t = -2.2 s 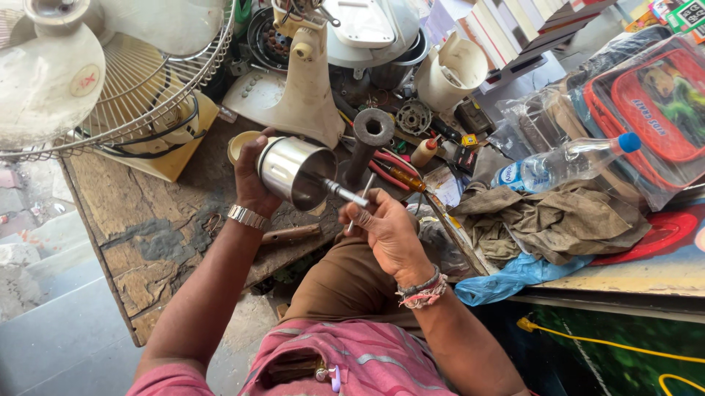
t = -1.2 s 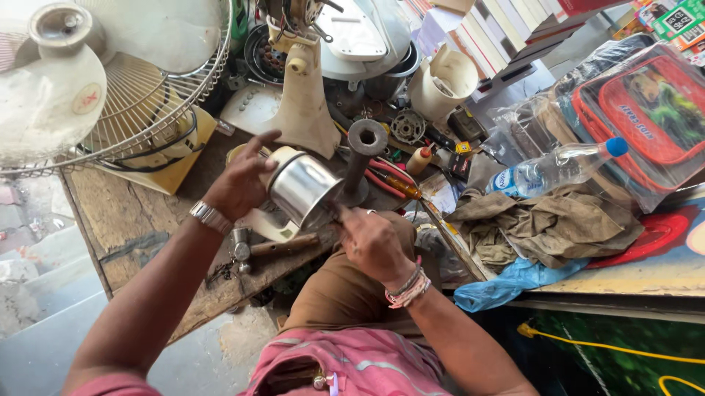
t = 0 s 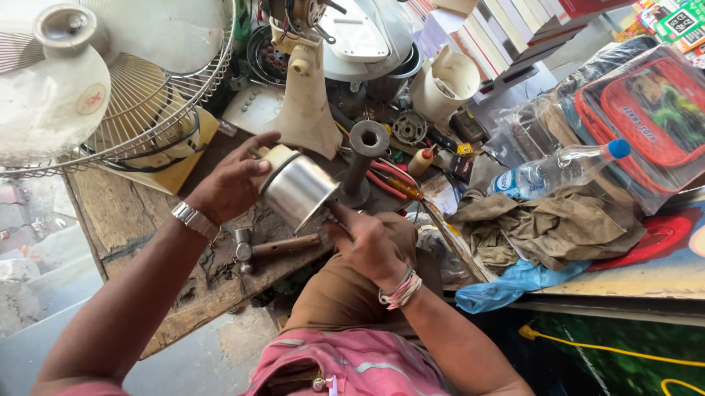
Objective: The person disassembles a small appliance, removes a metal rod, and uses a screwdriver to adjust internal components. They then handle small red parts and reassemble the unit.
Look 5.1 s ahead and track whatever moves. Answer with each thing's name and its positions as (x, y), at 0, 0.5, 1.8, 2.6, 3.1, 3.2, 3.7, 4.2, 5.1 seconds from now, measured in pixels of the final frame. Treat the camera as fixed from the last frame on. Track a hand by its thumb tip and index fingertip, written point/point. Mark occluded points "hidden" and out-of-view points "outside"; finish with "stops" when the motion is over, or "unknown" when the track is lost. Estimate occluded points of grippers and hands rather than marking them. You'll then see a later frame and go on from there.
left hand: (267, 162)/(280, 135) (276, 162)/(282, 132) (260, 154)/(279, 155) (266, 156)/(291, 159) (273, 157)/(290, 162) (270, 156)/(289, 163) (276, 153)/(285, 157) (273, 157)/(279, 160) (270, 152)/(286, 156)
right hand: (341, 214)/(330, 223) (343, 216)/(322, 232) (330, 227)/(316, 209) (344, 217)/(334, 204) (340, 215)/(333, 220) (346, 218)/(341, 206) (351, 216)/(337, 216) (341, 222)/(342, 228) (343, 224)/(345, 201)

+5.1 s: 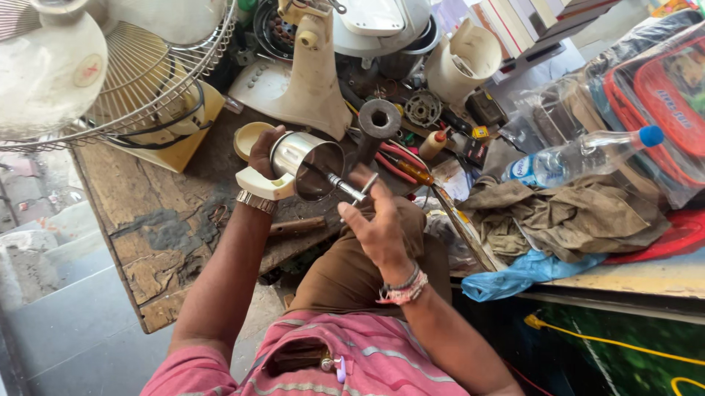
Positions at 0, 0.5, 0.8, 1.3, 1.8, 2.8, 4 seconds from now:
steel mixer jar with cream handle: (305, 165) (309, 163) (308, 161) (238, 167) (254, 175) (248, 172) (248, 172)
metal T-handle wrench: (343, 186) (347, 187) (339, 194) (331, 194) (323, 192) (310, 164) (310, 164)
clear plastic bottle with blue cap: (577, 157) (577, 157) (577, 157) (577, 157) (577, 157) (603, 162) (590, 198)
left hand: (279, 126)/(295, 132) (284, 123)/(300, 126) (281, 120)/(296, 124) (208, 138)/(200, 138) (268, 159)/(241, 141) (334, 203)/(330, 192) (357, 204)/(356, 197)
right hand: (353, 203)/(355, 179) (375, 196)/(367, 182) (348, 221)/(340, 220) (350, 219)/(331, 210) (332, 220)/(327, 211) (506, 158)/(512, 155) (493, 143)/(506, 143)

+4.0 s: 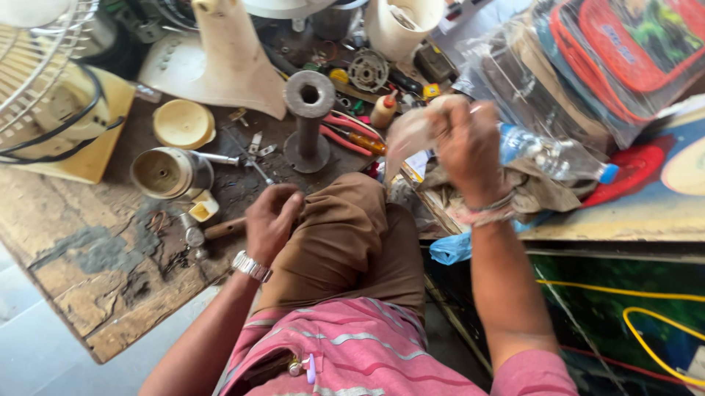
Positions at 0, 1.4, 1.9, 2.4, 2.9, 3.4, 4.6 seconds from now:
small plastic bag of red parts: (412, 134) (273, 197) (273, 196) (267, 188) (263, 188) (235, 206) (138, 252)
small shaft with red sleeve: hidden hidden (287, 185) (277, 183) (271, 183) (309, 169) (280, 181)
left hand: (296, 198)/(295, 189) (254, 191)/(245, 174) (269, 206)/(265, 178) (253, 192)/(248, 185) (252, 188)/(245, 187) (187, 183)/(189, 194) (270, 181)/(276, 177)
right hand: (427, 114)/(440, 111) (289, 193)/(289, 194) (296, 181)/(289, 178) (284, 180)/(277, 178) (280, 185)/(269, 174) (320, 159)/(311, 163) (287, 184)/(287, 182)

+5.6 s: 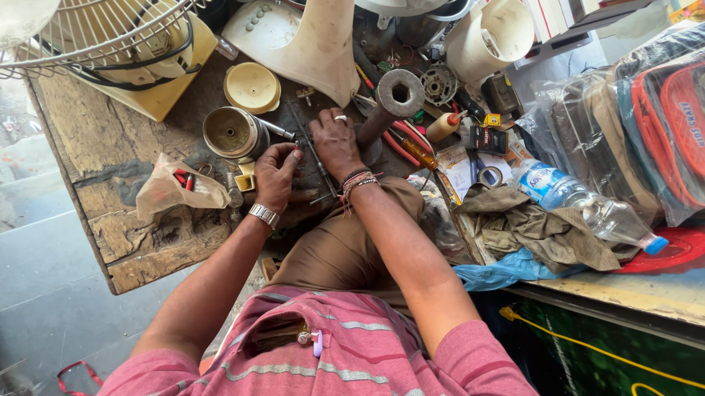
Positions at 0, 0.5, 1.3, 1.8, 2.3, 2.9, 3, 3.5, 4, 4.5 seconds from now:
small steel mixer blade: (321, 139) (324, 147) (299, 145) (306, 147) stops
right hand: (318, 132)/(317, 128) (330, 140)/(330, 132) (312, 150)/(312, 149) (327, 150)/(335, 143) (337, 151)/(335, 157) (338, 158)/(337, 158) (338, 152)/(336, 153) (317, 158)/(312, 151) (315, 167)/(316, 153) (353, 128)/(370, 114)

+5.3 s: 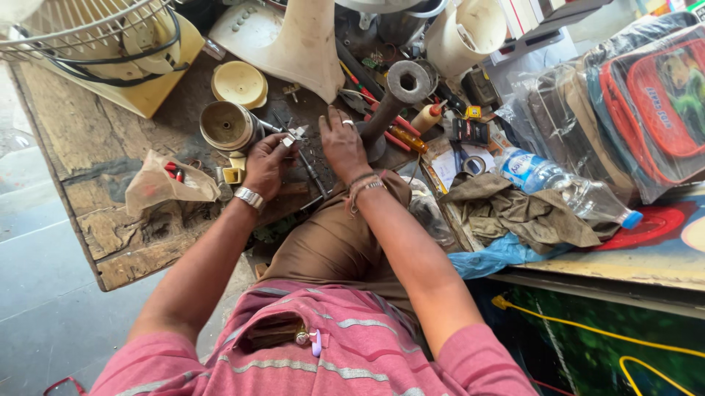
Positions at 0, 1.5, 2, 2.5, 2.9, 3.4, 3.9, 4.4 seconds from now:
small steel mixer blade: (294, 136) (304, 143) stops
left hand: (288, 143)/(293, 138) (301, 147)/(306, 143) stops
right hand: (330, 135)/(325, 121) (309, 143)/(308, 131) (311, 142)/(310, 135) (310, 142)/(309, 136) (309, 139)/(312, 131) (311, 139)/(317, 127) stops

